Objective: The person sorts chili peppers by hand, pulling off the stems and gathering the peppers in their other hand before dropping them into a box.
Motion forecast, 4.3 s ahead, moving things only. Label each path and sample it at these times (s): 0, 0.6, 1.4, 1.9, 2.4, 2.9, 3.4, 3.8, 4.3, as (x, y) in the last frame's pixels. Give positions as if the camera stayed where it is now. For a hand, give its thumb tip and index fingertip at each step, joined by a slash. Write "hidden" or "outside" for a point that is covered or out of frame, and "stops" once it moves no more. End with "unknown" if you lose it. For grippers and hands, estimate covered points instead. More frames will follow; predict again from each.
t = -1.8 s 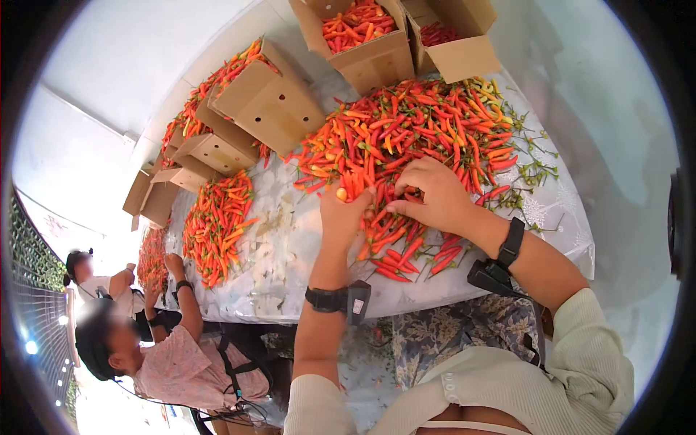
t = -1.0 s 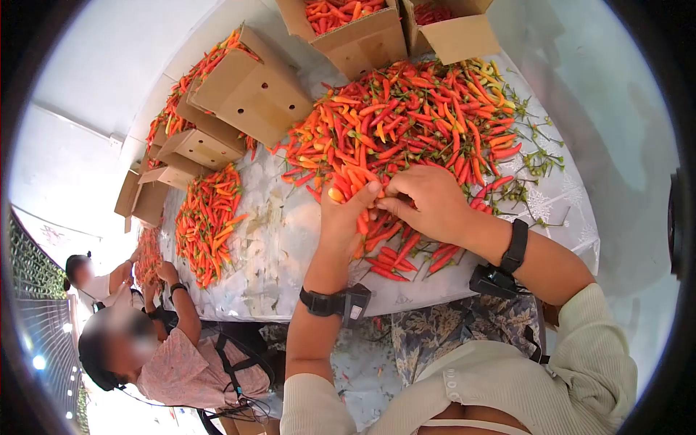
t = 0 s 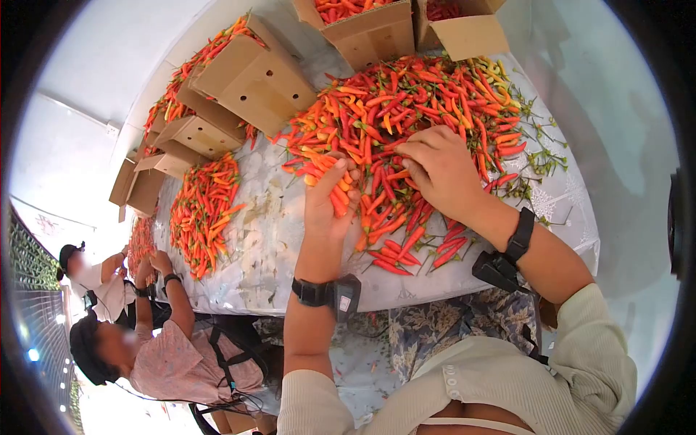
bunch of orange-red chili peppers: (329, 181) (336, 180) (340, 178) (352, 182) (354, 183) (329, 181) (335, 181) (337, 181) (357, 184)
left hand: (339, 163)/(336, 156) (346, 165)/(342, 158) (362, 166)/(351, 157) (375, 172)/(365, 162) (368, 172)/(366, 164) (333, 163)/(335, 155) (344, 165)/(340, 156) (349, 166)/(344, 155) (382, 181)/(374, 164)
right hand: (411, 165)/(400, 143) (414, 165)/(416, 151) (396, 181)/(397, 162) (393, 191)/(402, 182) (393, 197)/(400, 188) (407, 167)/(405, 157) (398, 213)/(387, 202) (400, 211)/(391, 205) (392, 173)/(395, 173)

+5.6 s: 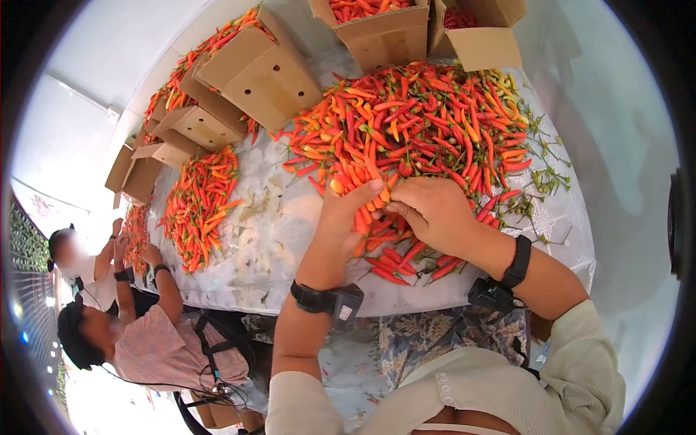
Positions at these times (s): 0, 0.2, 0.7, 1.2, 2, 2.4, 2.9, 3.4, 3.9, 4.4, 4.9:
bunch of orange-red chili peppers: (357, 187) (351, 184) (322, 180) (326, 183) (323, 183) (334, 187) (356, 187) (356, 193) (344, 190) (326, 185) (336, 181)
orange chili pepper: hidden hidden hidden hidden (376, 203) (386, 172) (385, 188) (379, 195) hidden hidden hidden
left hand: (373, 181)/(371, 170) (360, 173)/(363, 165) (328, 164)/(334, 157) (337, 166)/(338, 164) (329, 167)/(332, 158) (352, 172)/(348, 160) (383, 185)/(371, 170) (370, 185)/(372, 175) (350, 171)/(359, 165) (332, 169)/(331, 159) (362, 178)/(352, 158)
right hand: (391, 208)/(394, 204) (391, 211)/(383, 198) (379, 249)/(362, 236) (388, 230)/(388, 213) (393, 229)/(385, 221) (401, 183)/(407, 168) (392, 203)/(400, 195) (392, 214)/(396, 201) (399, 216)/(387, 205) (392, 226)/(380, 220) (398, 201)/(395, 190)

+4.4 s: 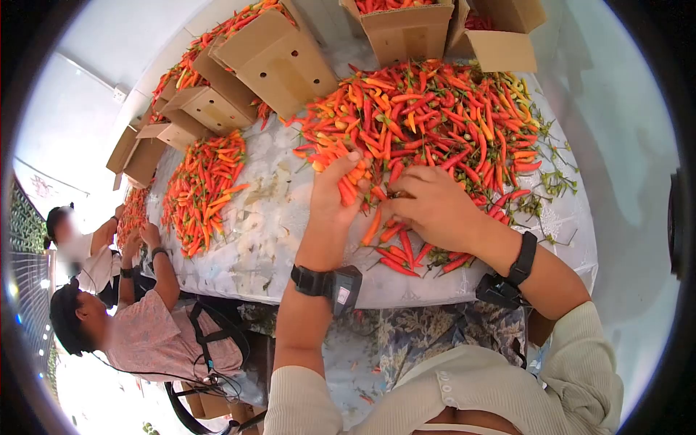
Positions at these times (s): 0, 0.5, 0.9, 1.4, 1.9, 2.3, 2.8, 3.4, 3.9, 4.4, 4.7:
bunch of orange-red chili peppers: (341, 171) (353, 166) (384, 179) (376, 174) (374, 178) (367, 175) (347, 169) (351, 171) (367, 173) (368, 173) (372, 175)
orange chili pepper: hidden hidden hidden hidden hidden hidden hidden (413, 171) (397, 180) (397, 180) (395, 187)
left hand: (349, 154)/(348, 145) (381, 165)/(370, 144) (409, 196)/(406, 172) (393, 171)/(385, 154) (387, 173)/(391, 164) (374, 168)/(382, 159) (349, 151)/(355, 144) (358, 153)/(366, 153) (392, 168)/(376, 147) (393, 170)/(378, 150) (391, 173)/(387, 157)
right hand: (406, 216)/(395, 209) (416, 189)/(414, 178) (418, 182)/(418, 169) (408, 192)/(423, 193) (409, 204)/(417, 201) (412, 203)/(408, 192) (402, 232)/(382, 222) (416, 187)/(417, 173) (407, 195)/(414, 185) (410, 195)/(413, 191) (413, 202)/(412, 196)

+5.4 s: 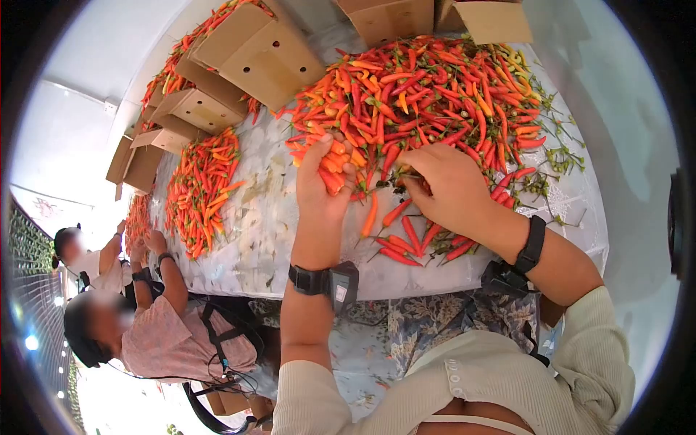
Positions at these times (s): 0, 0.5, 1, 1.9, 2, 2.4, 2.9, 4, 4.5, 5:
bunch of orange-red chili peppers: (329, 162) (331, 158) (331, 160) (353, 164) (354, 164) (368, 166) (338, 159) (364, 162) (367, 162) (368, 169)
long orange chili pepper: (370, 214) (377, 228) (414, 149) (381, 157) (381, 159) (383, 157) hidden hidden hidden hidden
orange chili pepper: hidden hidden hidden hidden hidden hidden hidden (389, 148) (388, 155) (387, 165)
left hand: (323, 139)/(331, 135) (336, 137)/(335, 128) (338, 140)/(340, 132) (374, 150)/(365, 137) (375, 150)/(366, 139) (396, 159)/(384, 145) (343, 143)/(352, 134) (386, 155)/(381, 138) (394, 150)/(382, 133) (384, 155)/(387, 146)
right hand: (409, 181)/(403, 163) (398, 230)/(379, 223) (421, 168)/(424, 149) (409, 173)/(412, 168) (403, 176)/(411, 173) (407, 185)/(412, 180) (412, 168)/(415, 154) (408, 172)/(412, 158) (409, 174)/(413, 167) (407, 184)/(409, 175)

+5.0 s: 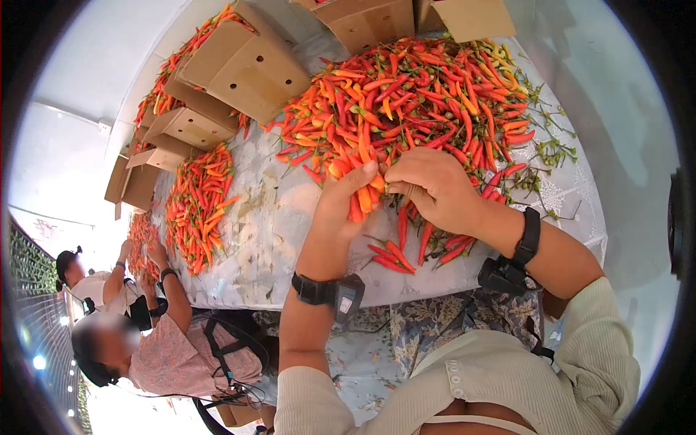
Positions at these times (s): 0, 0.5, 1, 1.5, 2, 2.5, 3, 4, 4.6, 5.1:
bunch of orange-red chili peppers: (355, 179) (353, 169) (334, 169) (352, 171) (352, 171) (362, 175) (358, 173) (355, 184) (318, 174) (315, 177)
left hand: (369, 164)/(372, 155) (378, 162)/(358, 143) (352, 160)/(346, 147) (373, 166)/(363, 149) (377, 168)/(365, 151) (385, 170)/(374, 148) (380, 162)/(370, 147) (369, 176)/(373, 160) (304, 154)/(306, 143) (299, 157)/(308, 145)
right hand: (393, 192)/(394, 182) (397, 194)/(409, 190) (446, 156)/(454, 144) (459, 153)/(460, 142) (451, 161)/(454, 143) (400, 173)/(398, 159) (395, 182)/(406, 177) (394, 206)/(398, 196) (377, 231)/(363, 224) (370, 260)/(357, 259)

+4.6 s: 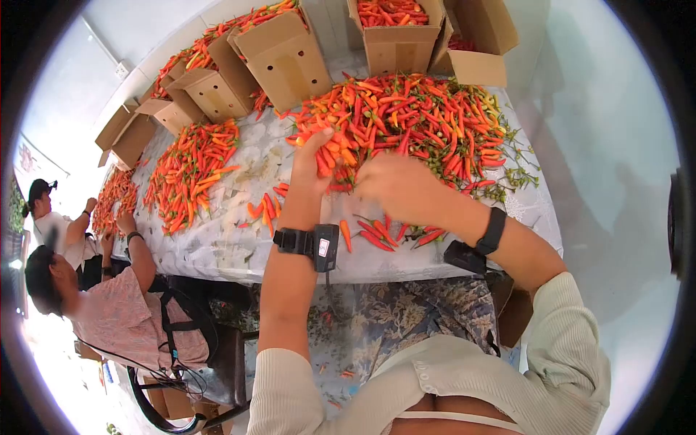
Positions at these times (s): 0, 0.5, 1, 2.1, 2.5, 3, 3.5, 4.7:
bunch of orange-red chili peppers: (331, 152) (327, 154) (365, 153) outside outside hidden hidden hidden
small handful of chili peppers: (266, 209) (266, 209) (266, 209) (266, 209) (266, 209) (266, 209) (266, 209) (285, 198)
left hand: (326, 131)/(327, 126) (321, 133)/(328, 128) (385, 153)/(377, 136) outside outside (412, 11)/outside (245, 148)/(230, 144) (300, 192)/(291, 192)
right hand: (374, 202)/(364, 192) (359, 232)/(348, 230) (404, 155)/(407, 147) (415, 170)/(413, 163) (411, 177)/(410, 173) (403, 180)/(404, 172) (399, 204)/(398, 177) (392, 217)/(390, 198)

